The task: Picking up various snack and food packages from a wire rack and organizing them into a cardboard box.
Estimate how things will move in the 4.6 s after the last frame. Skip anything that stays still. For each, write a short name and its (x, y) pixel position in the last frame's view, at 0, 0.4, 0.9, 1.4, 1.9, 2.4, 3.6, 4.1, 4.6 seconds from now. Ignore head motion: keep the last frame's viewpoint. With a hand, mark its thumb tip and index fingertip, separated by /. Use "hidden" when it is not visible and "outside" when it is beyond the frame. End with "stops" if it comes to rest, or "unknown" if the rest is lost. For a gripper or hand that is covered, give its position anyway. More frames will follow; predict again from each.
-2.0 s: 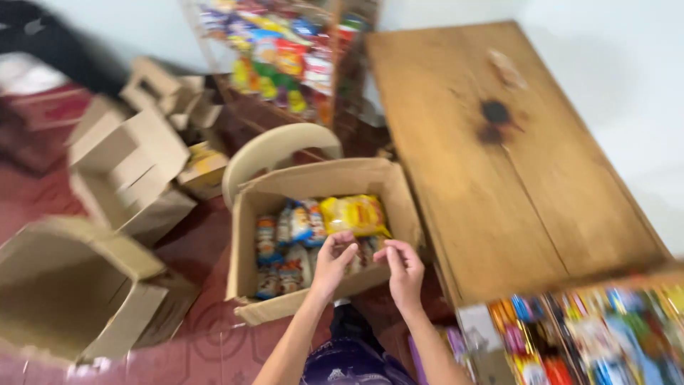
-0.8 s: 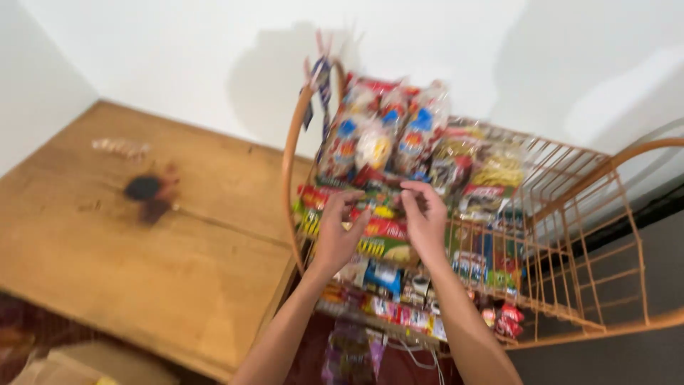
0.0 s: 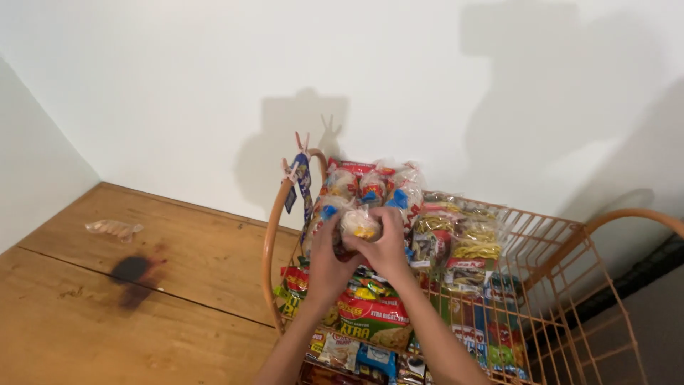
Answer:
white noodle pack with yellow label: (361, 226) (315, 229) (318, 264) (222, 340) outside outside outside outside outside
noodle pack with blue ends and red label: (400, 203) (388, 211) (378, 217) (314, 285) outside outside outside outside outside
left hand: (363, 253)/(337, 213) (336, 239)/(317, 221) (335, 271)/(318, 254) (244, 345)/(224, 317) outside outside outside outside outside
right hand: (347, 237)/(373, 215) (385, 218)/(401, 217) (369, 243)/(395, 216) (276, 322)/(303, 290) outside outside outside outside outside

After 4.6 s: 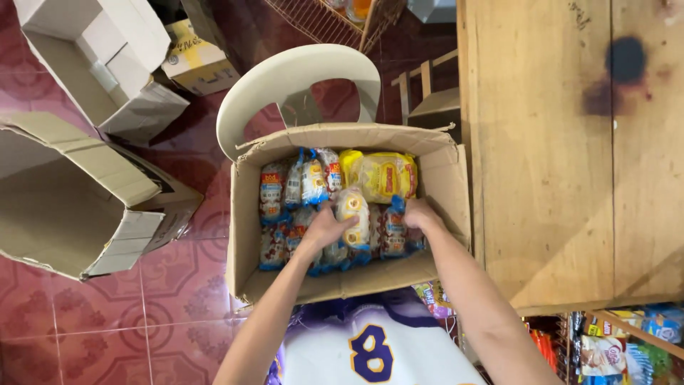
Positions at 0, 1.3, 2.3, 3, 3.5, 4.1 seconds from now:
white noodle pack with yellow label: (354, 218) (377, 236) (413, 257) (418, 314) stops
left hand: (357, 220)/(339, 205) (385, 260)/(379, 218) (401, 233)/(399, 212) (605, 378)/(619, 370) outside outside
right hand: (409, 220)/(406, 220) (395, 217)/(392, 213) (423, 244)/(423, 228) outside outside outside

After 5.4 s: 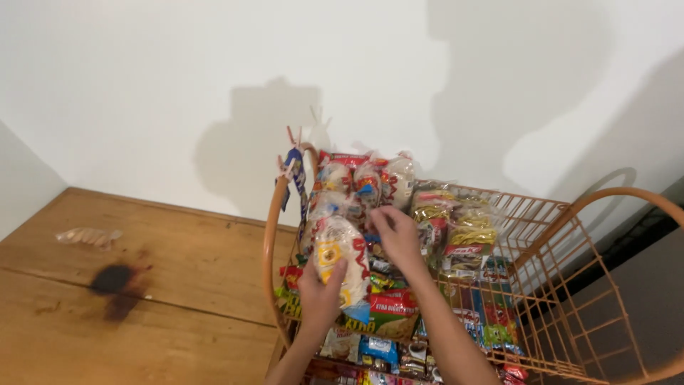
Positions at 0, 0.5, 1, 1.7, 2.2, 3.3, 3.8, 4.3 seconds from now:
white noodle pack with yellow label and red dragon: (342, 262) (298, 311) (249, 362) outside outside outside outside outside
noodle pack with blue ends and red dragon: (326, 212) (330, 216) (344, 274) outside outside outside outside outside
left hand: (342, 261)/(335, 248) (299, 313)/(296, 303) (249, 364)/(253, 346) outside outside outside outside outside
right hand: (374, 212)/(370, 219) (327, 227)/(344, 221) (372, 247)/(336, 253) outside outside outside outside outside

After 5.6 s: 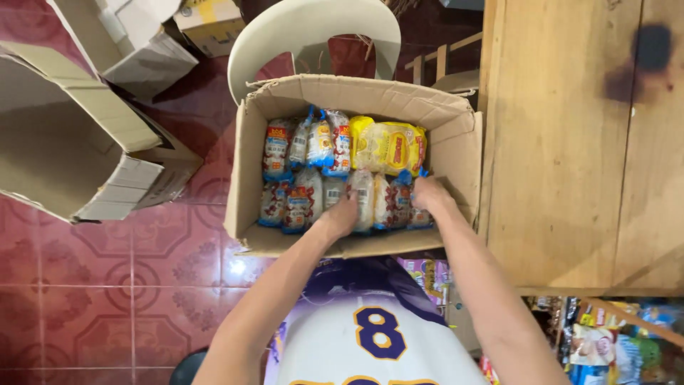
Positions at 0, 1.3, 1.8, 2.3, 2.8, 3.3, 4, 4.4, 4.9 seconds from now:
white dragon-print noodle pack with blue base: hidden outside outside outside outside outside outside outside (613, 299)
left hand: (348, 213)/(352, 199) (673, 349)/outside outside outside outside outside outside outside (641, 298)/(631, 277)
right hand: (419, 202)/(421, 197) outside outside outside outside outside outside outside outside

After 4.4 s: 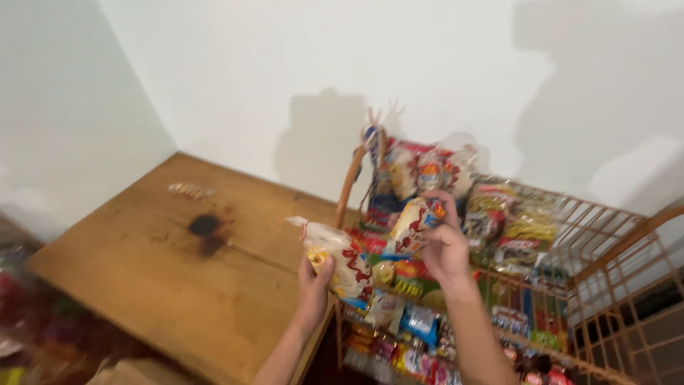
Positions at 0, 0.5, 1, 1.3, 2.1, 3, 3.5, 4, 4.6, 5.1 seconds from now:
white dragon-print noodle pack with blue base: (339, 262) (223, 361) outside outside outside outside outside outside outside hidden
dragon-print noodle pack with blue ends: (414, 225) (287, 318) outside outside outside outside outside outside outside outside
left hand: (330, 257)/(324, 238) (217, 350)/(221, 341) outside outside outside outside outside outside outside outside
right hand: (427, 233)/(426, 193) (286, 301)/(269, 282) (189, 356)/(181, 366) outside outside outside outside outside outside outside

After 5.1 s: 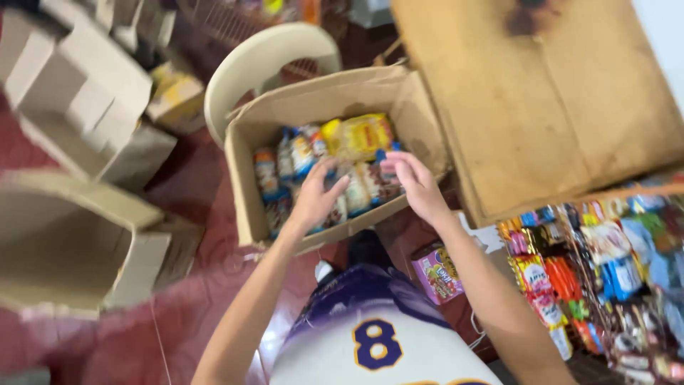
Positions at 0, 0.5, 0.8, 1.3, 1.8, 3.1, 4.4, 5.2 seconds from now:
white noodle pack with red label and barcode: hidden outside outside outside outside outside (516, 166) (337, 184)
white noodle pack with red label and dragon: hidden hidden outside outside outside outside (646, 199) (434, 166)
left hand: (346, 180)/(335, 161) (502, 205)/(507, 180) (643, 248)/(659, 221) outside outside outside (506, 151)/(493, 154) (325, 169)/(324, 174)
right hand: (399, 163)/(387, 157) (580, 240)/(553, 222) outside outside outside outside (624, 205)/(615, 188) (450, 148)/(436, 162)

